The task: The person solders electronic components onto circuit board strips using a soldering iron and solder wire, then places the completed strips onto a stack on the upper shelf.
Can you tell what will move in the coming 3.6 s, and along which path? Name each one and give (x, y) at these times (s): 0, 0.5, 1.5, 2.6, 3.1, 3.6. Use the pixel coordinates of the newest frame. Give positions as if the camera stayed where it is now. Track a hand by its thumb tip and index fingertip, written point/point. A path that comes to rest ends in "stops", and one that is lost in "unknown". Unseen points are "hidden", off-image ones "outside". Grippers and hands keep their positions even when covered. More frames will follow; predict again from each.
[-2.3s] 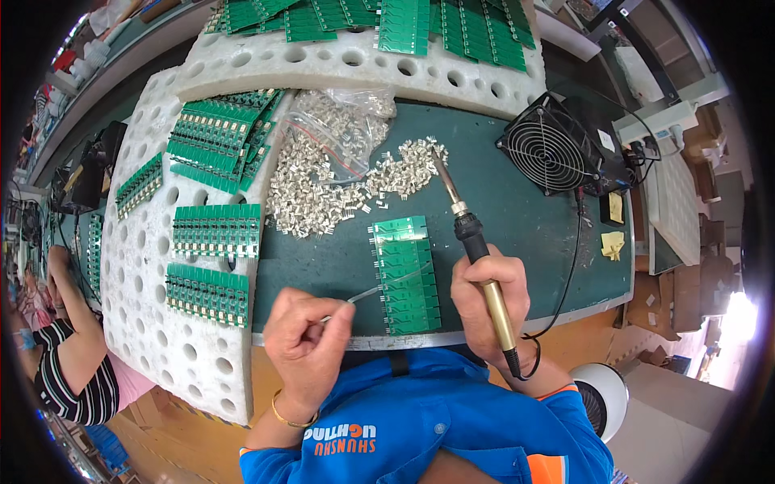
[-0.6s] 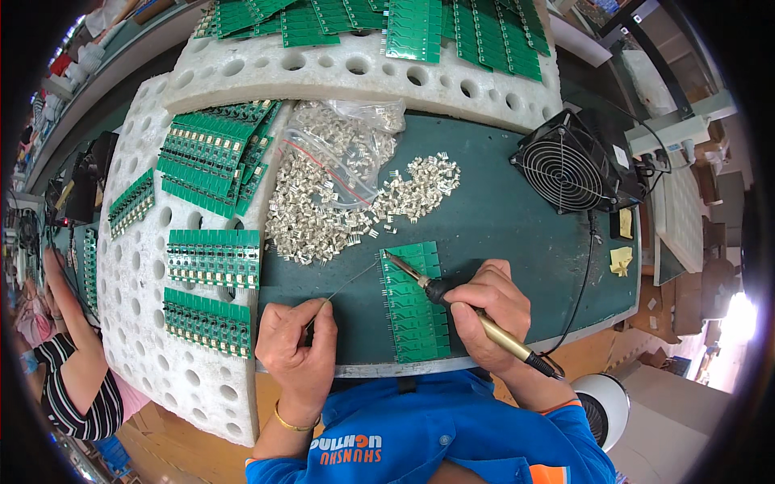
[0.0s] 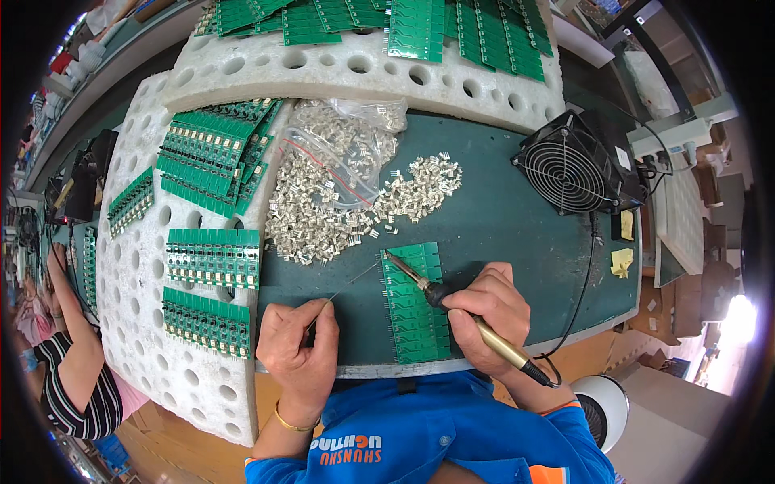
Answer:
soldering iron with gold and black handle: (441, 296) (440, 297) (436, 308) (432, 316) stops
right hand: (445, 311)/(452, 300) (441, 315)/(450, 301) (431, 339)/(445, 317) (423, 365)/(438, 325) (432, 357)/(445, 328) (431, 350)/(445, 326)

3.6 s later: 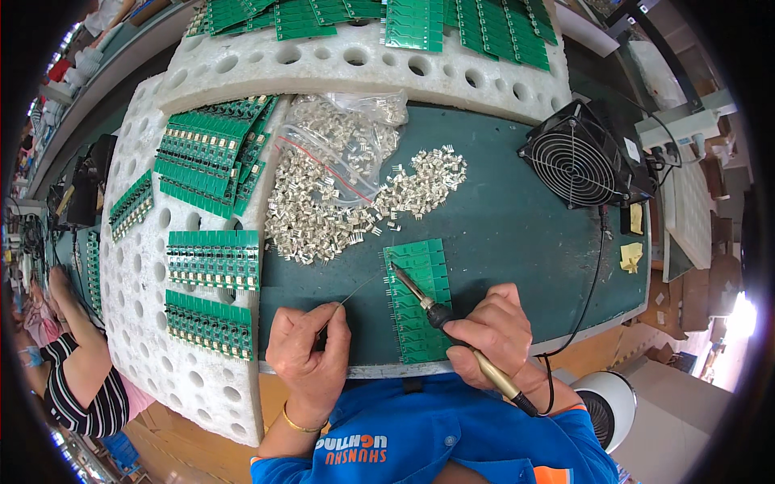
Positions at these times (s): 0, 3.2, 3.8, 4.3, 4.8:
right hand: (436, 350)/(450, 326) (442, 362)/(452, 337) (443, 355)/(451, 337) (449, 343)/(455, 335) (450, 343)/(455, 334)

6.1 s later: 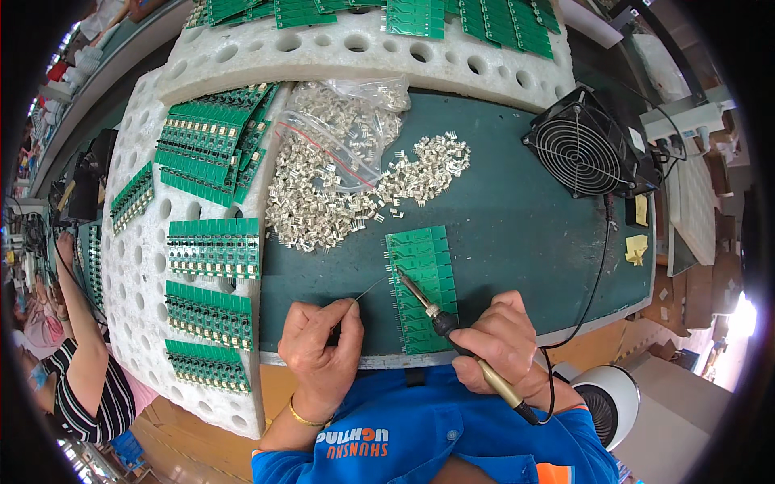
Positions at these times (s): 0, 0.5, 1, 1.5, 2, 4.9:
right hand: (443, 360)/(454, 334) (442, 362)/(454, 336) (452, 368)/(463, 342) (454, 352)/(462, 337) (455, 349)/(462, 336) (444, 374)/(456, 347)

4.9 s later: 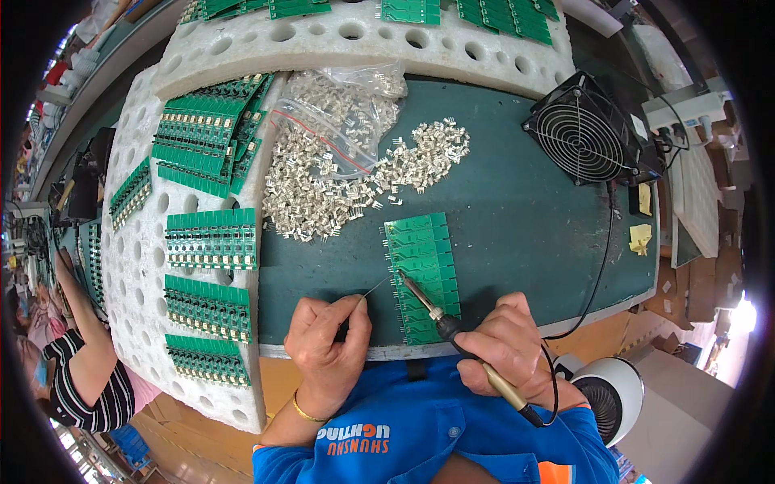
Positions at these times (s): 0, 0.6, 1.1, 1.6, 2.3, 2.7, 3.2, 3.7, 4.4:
right hand: (446, 365)/(457, 337) (439, 375)/(451, 342) (440, 376)/(453, 344) (459, 380)/(468, 343) (457, 356)/(468, 338) (459, 356)/(466, 335) (457, 355)/(464, 333) (457, 350)/(464, 334) (452, 358)/(462, 337)

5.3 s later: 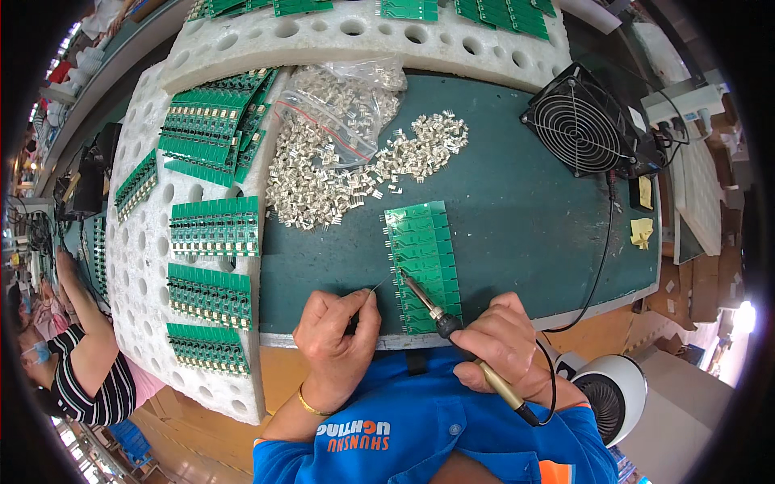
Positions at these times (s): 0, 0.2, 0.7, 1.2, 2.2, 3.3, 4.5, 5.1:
soldering iron with gold and black handle: (449, 325) (448, 326) (447, 329) (445, 332) (466, 329) (454, 329) (453, 331) (451, 339)
thin silver solder wire: (378, 286) (377, 286) (379, 288) (377, 290) (372, 295) (384, 293) stops
right hand: (442, 373)/(454, 335) (441, 373)/(452, 336) (438, 377)/(451, 338) (429, 380)/(450, 342) (457, 378)/(473, 340) (460, 350)/(463, 340) (458, 357)/(465, 341) (445, 371)/(457, 348)

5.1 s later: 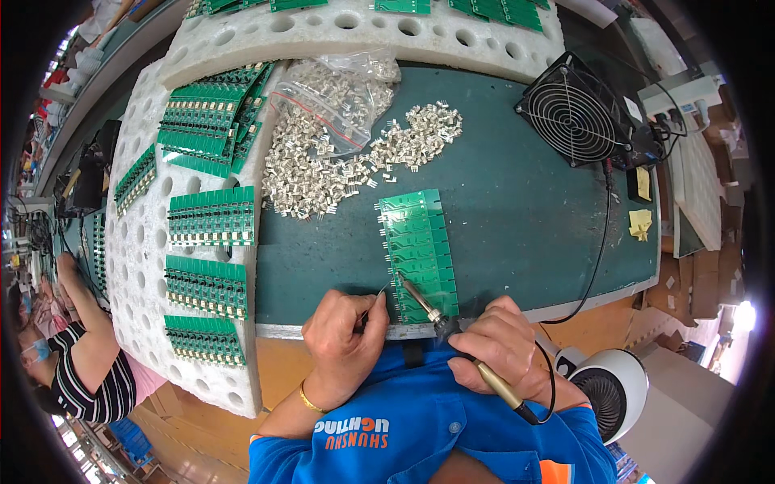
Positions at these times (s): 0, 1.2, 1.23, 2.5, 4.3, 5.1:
left hand: (380, 296)/(374, 306) (372, 301)/(361, 313) (373, 301)/(360, 314) unknown
right hand: (442, 363)/(453, 338) (455, 362)/(466, 341) (456, 361)/(467, 340) (456, 347)/(463, 337) (446, 363)/(455, 345) (438, 378)/(451, 355)

